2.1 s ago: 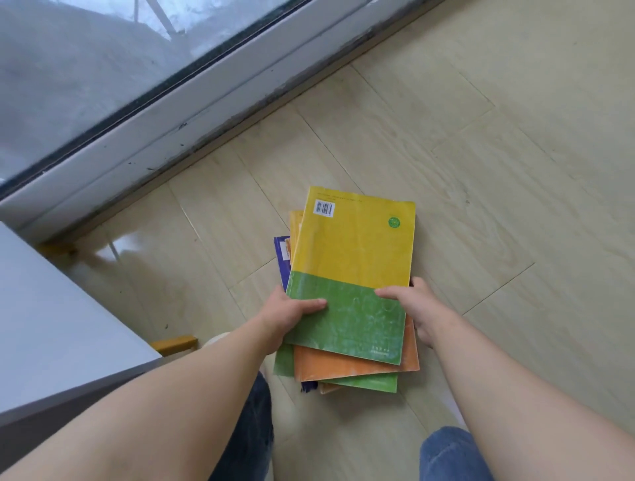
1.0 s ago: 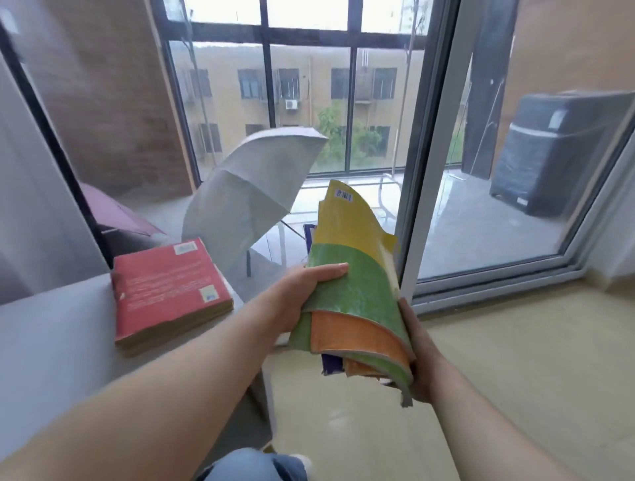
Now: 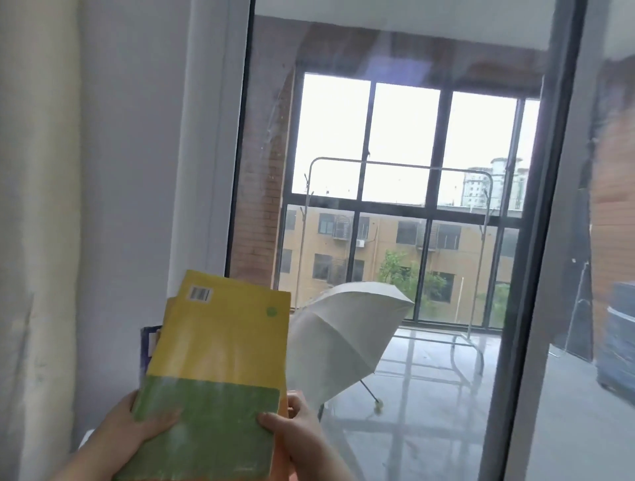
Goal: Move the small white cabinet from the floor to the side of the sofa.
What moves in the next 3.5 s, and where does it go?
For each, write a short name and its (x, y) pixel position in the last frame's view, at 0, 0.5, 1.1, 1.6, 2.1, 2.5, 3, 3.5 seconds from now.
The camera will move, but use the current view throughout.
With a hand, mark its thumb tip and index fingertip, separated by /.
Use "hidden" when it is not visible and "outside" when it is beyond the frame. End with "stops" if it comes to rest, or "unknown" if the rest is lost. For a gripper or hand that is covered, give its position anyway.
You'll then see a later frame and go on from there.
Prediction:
stack of books with yellow-green top cover: (218, 382) (178, 379) (162, 435) (165, 430) outside (147, 480) (147, 480) outside
left hand: (189, 430)/(170, 410) (142, 412)/(124, 385) (152, 407)/(142, 378) (141, 415)/(125, 397) outside (111, 472)/(102, 451) outside outside
right hand: (250, 431)/(265, 415) (214, 418)/(225, 387) (186, 423)/(207, 377) (185, 431)/(198, 403) outside (189, 461)/(203, 446) outside/(218, 479) outside

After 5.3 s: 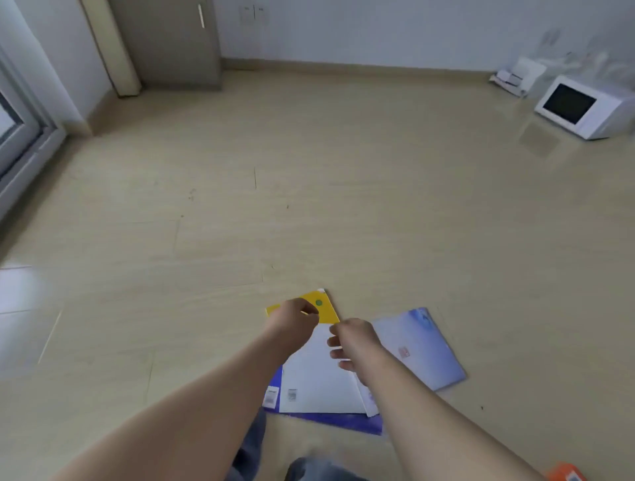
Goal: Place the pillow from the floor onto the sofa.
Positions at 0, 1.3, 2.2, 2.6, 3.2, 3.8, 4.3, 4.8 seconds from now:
lavender-blue booklet with red seal: (415, 352) (397, 342) (345, 361) (342, 352) (335, 357) (358, 346) stops
white-pink booklet with red seal: (319, 377) (319, 377) (319, 377) (345, 415) (330, 416) (392, 386) (392, 381) (392, 377)
dark blue book: (327, 420) (327, 420) (327, 420) (327, 420) (313, 374) (370, 369) (376, 374) (380, 381)
yellow and red book: (313, 305) (313, 305) (313, 305) (313, 305) (313, 305) (313, 305) (297, 317) (299, 317)
left hand: (312, 314)/(318, 314) (331, 372)/(329, 364) (286, 380)/(261, 361) (286, 375)/(265, 366) (290, 370)/(270, 374) (299, 359)/(290, 357) (310, 353)/(308, 354) (299, 361)/(300, 358)
right hand: (335, 331)/(329, 330) (364, 376)/(364, 381) (368, 390)/(369, 401) (358, 380)/(354, 387) (343, 381)/(348, 407) (343, 368)/(358, 361) stops

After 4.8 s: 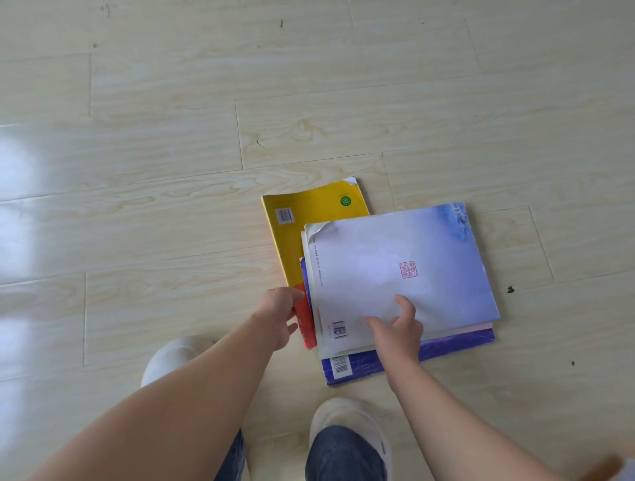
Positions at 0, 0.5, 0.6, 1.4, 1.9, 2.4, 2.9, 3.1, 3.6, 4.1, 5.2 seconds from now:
lavender-blue booklet with red seal: (403, 275) (414, 271) (413, 270) (413, 270) (472, 272) (455, 257) (274, 135) outside hidden hidden hidden
white-pink booklet with red seal: (451, 332) (460, 330) (460, 330) (460, 330) (470, 324) (454, 309) (252, 165) hidden hidden hidden hidden
dark blue book: (437, 348) (445, 343) (445, 343) (445, 343) (451, 339) (437, 322) (128, 263) hidden hidden hidden hidden
yellow and red book: (298, 238) (371, 186) (387, 188) (386, 274) (386, 269) (375, 248) (86, 134) hidden hidden hidden hidden
left hand: (302, 299)/(303, 294) (342, 204)/(346, 211) (356, 211)/(361, 215) (335, 282)/(318, 283) (336, 288)/(325, 294) (330, 259)/(319, 262) outside unknown
right hand: (368, 314)/(392, 292) (391, 291)/(397, 293) (422, 278)/(406, 282) (415, 314)/(412, 334) (400, 308)/(398, 323) (391, 284)/(390, 295) (166, 170)/(216, 182) unknown

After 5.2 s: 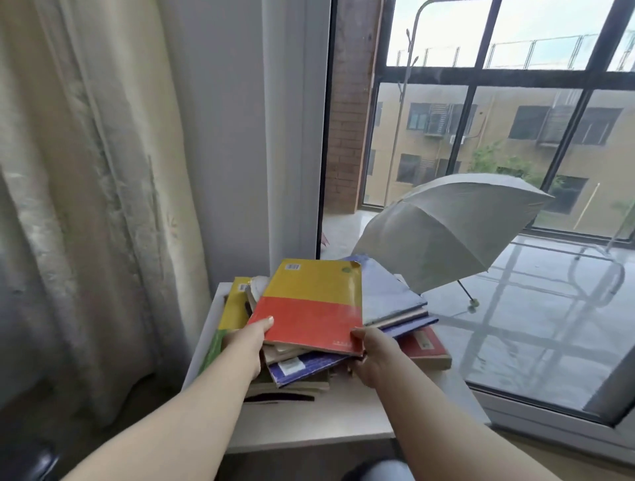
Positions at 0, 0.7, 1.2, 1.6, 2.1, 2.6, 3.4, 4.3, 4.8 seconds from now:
white-pink booklet with red seal: (397, 318) (400, 341) (400, 341) hidden hidden hidden hidden hidden hidden
dark blue book: (317, 362) (327, 381) (327, 381) (327, 381) hidden hidden hidden hidden hidden
yellow and red book: (313, 303) (315, 313) (314, 323) hidden hidden hidden hidden hidden hidden
left hand: (279, 317)/(269, 324) (303, 331)/(283, 316) (472, 364)/(467, 359) outside unknown
right hand: (343, 329)/(349, 328) (366, 353)/(360, 355) (488, 389)/(473, 392) outside unknown

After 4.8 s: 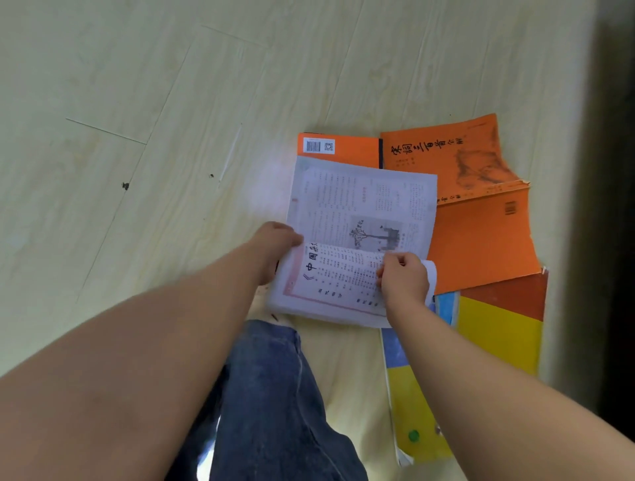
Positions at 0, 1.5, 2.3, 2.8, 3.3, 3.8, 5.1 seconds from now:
magazine with illustrated cover: (357, 248) (264, 216) (210, 207) (206, 201) (172, 201) (172, 201) (134, 261)
thick orange book with black spine: (340, 152) (340, 152) (328, 190) (328, 180) (284, 145) (191, 209) (56, 181)
left hand: (302, 242)/(297, 235) (184, 226)/(184, 233) (281, 235)/(263, 204) (280, 228)/(264, 202) (217, 136)/(247, 152) (192, 231)/(193, 234) (10, 178)/(21, 213)
right hand: (389, 252)/(381, 258) (312, 226)/(316, 231) (332, 230)/(363, 242) (343, 210)/(356, 213) (330, 173)/(328, 178) (255, 225)/(255, 238) (106, 182)/(130, 193)

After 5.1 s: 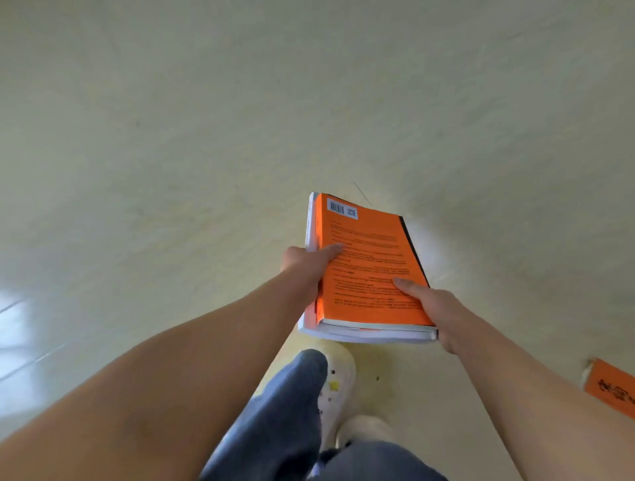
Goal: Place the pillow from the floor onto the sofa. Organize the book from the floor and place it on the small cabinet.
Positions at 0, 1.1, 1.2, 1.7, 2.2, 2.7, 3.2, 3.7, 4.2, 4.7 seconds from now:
magazine with illustrated cover: (362, 335) outside outside hidden hidden hidden hidden hidden hidden hidden
right hand: (389, 279)/(391, 290) outside unknown

